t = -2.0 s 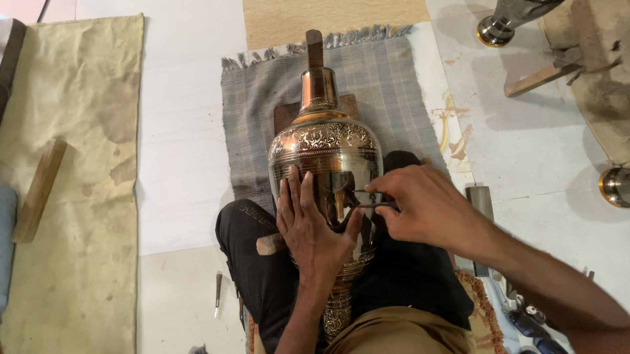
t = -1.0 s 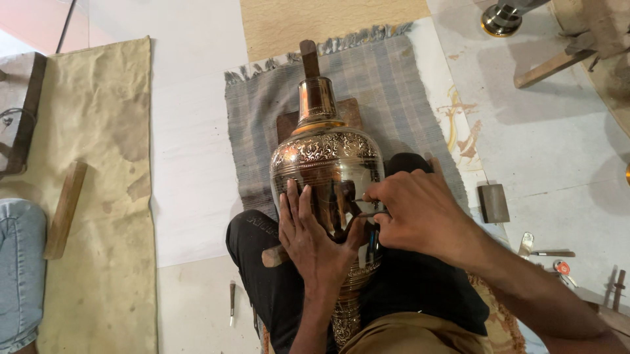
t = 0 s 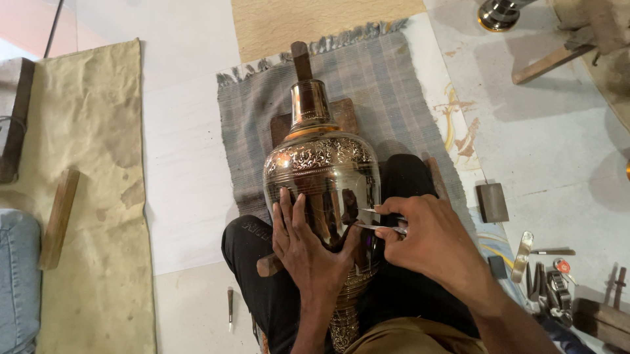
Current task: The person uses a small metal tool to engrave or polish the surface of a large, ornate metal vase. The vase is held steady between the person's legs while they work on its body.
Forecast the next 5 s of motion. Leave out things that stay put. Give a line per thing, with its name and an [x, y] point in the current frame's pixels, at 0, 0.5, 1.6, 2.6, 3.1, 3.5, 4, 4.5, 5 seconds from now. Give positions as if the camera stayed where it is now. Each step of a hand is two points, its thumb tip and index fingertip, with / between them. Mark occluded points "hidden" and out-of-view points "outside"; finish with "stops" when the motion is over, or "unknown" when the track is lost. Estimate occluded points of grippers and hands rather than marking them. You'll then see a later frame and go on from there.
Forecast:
large engraved metal vase: [323, 200] [324, 203] [320, 205] [317, 207] [312, 210] [313, 201] [308, 202] [315, 209] [335, 199]
metal divider compass: [384, 223] [382, 231] [373, 231] [384, 213] [381, 222] [361, 225] [379, 229] [414, 146] [394, 174]
left hand: [357, 226]/[300, 196] [358, 226]/[300, 198] [358, 228]/[300, 199] [367, 234]/[306, 199] [367, 239]/[309, 200] [369, 241]/[309, 199] [371, 243]/[305, 202] [363, 240]/[297, 207] [291, 163]/[271, 151]
right hand: [374, 236]/[377, 211] [379, 239]/[376, 213] [379, 245]/[378, 217] [395, 226]/[384, 199] [376, 226]/[399, 219] [377, 246]/[368, 238] [389, 246]/[415, 228] [413, 150]/[405, 139] [382, 178]/[376, 184]

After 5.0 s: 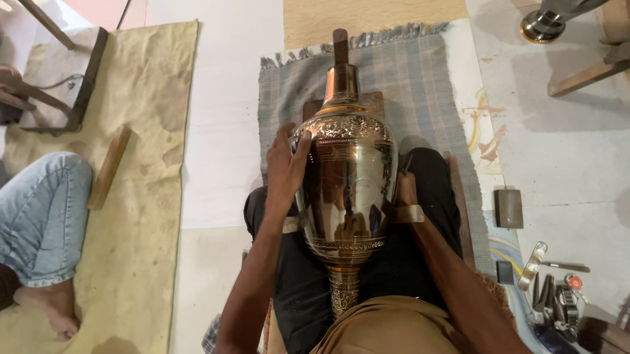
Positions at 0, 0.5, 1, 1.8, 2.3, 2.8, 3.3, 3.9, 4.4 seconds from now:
large engraved metal vase: [345, 180] [335, 180] [336, 177] [334, 172] [334, 172] [333, 168] [335, 166] [336, 169] [332, 174]
metal divider compass: [406, 167] [407, 175] [427, 177] [393, 211] [394, 198] [371, 181] [392, 192] [370, 188] [376, 192]
left hand: [306, 133]/[291, 123] [286, 123]/[301, 130] [278, 132]/[294, 136] [363, 194]/[319, 162] [366, 197]/[322, 165] [367, 193]/[318, 164] [366, 195]/[320, 163] [368, 196]/[324, 164] [373, 197]/[320, 163]
right hand: [393, 170]/[387, 176] [399, 169]/[402, 185] [418, 167]/[421, 186] [388, 225]/[385, 189] [388, 211]/[381, 179] [387, 192]/[376, 179] [392, 207]/[391, 187] [395, 209]/[371, 185] [398, 203]/[391, 177]

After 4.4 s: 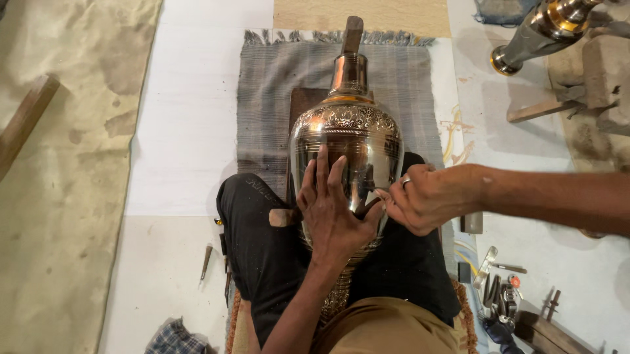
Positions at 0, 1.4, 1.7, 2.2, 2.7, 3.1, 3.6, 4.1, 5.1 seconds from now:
large engraved metal vase: [345, 171] [335, 174] [338, 166] [341, 163] [349, 170] [344, 181] [331, 179] [331, 179] [363, 171]
metal divider compass: [379, 195] [401, 188] [379, 190] [390, 202] [443, 155] [400, 187] [385, 183] [423, 195] [430, 215]
left hand: [382, 200]/[338, 159] [394, 216]/[337, 161] [391, 212]/[338, 161] [391, 214]/[334, 163] [376, 204]/[333, 166] [311, 138]/[300, 131] [298, 119]/[294, 114] [272, 129]/[289, 135] [391, 196]/[362, 154]
right hand: [399, 209]/[398, 182] [405, 200]/[428, 197] [393, 214]/[386, 202] [402, 215]/[428, 200] [431, 153]/[426, 139] [393, 178]/[392, 191] [375, 188]/[369, 186] [416, 186]/[413, 204] [418, 225]/[428, 191]

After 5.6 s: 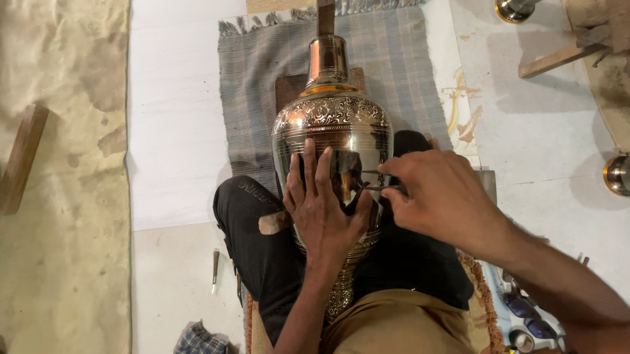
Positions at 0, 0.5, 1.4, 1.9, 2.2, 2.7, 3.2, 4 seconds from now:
metal divider compass: [381, 181] [374, 181] [398, 192] [380, 188] [379, 185] [374, 183] [405, 179] [363, 181]
right hand: [387, 194]/[382, 169] [395, 192]/[388, 179] [385, 197]/[397, 175] [390, 206]/[391, 178] [404, 193]/[390, 179] [416, 185]/[427, 180] [409, 192]/[416, 178] [386, 204]/[376, 194]

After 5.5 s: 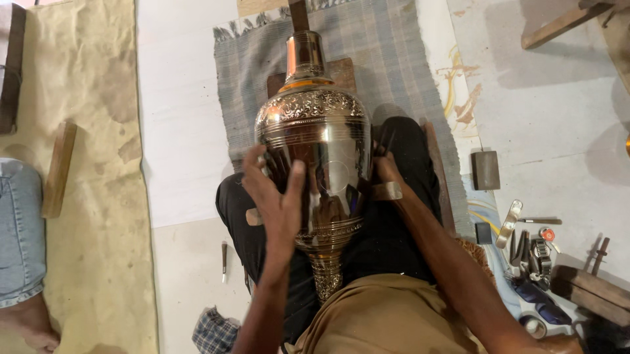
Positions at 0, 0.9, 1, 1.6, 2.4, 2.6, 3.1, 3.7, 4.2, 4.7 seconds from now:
large engraved metal vase: [316, 160] [310, 153] [313, 155] [305, 146] [308, 144] stops
metal divider compass: [385, 143] [403, 147] [409, 150] [388, 178] [366, 166] [353, 155] [345, 154] [362, 159] [365, 170] [342, 156]
left hand: [301, 167]/[257, 148] [244, 111]/[265, 113] [244, 108]/[261, 108] [343, 168]/[281, 134] [346, 164]/[287, 135] [345, 163]/[289, 136] stops
right hand: [368, 158]/[360, 145] [382, 168]/[378, 127] [388, 172]/[379, 129] [384, 193]/[385, 153] [357, 175]/[353, 145] [361, 166]/[350, 143] [363, 162]/[344, 139] [366, 168]/[360, 147] [363, 180]/[362, 152] [373, 176]/[355, 157]

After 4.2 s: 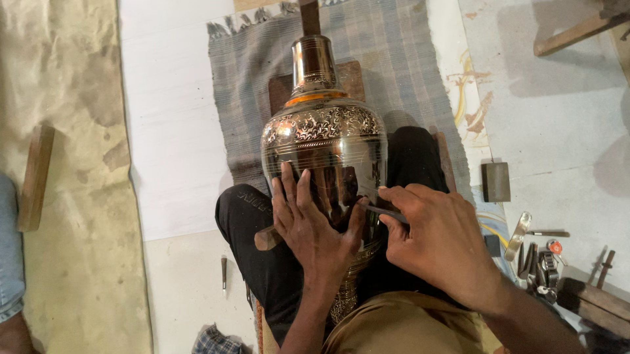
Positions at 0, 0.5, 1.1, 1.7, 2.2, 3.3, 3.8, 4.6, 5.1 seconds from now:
large engraved metal vase: [326, 177] [324, 179] [323, 183] [317, 180] [309, 184] [317, 177] [329, 183] [323, 169] [328, 173]
metal divider compass: [386, 210] [360, 194] [358, 199] [390, 191] [385, 205] [385, 183] [439, 157] [398, 157] [432, 164]
left hand: [363, 200]/[303, 172] [362, 201]/[303, 171] [365, 208]/[306, 171] [379, 216]/[311, 173] [374, 225]/[310, 174] [379, 222]/[307, 176] [347, 206]/[305, 179] [258, 119]/[274, 116] [248, 127]/[255, 116]
right hand: [385, 223]/[382, 190] [396, 220]/[376, 197] [387, 219]/[371, 196] [400, 208]/[398, 180] [368, 208]/[393, 197] [420, 186]/[427, 175] [432, 152]/[433, 135] [382, 177]/[369, 163] [411, 190]/[390, 152]

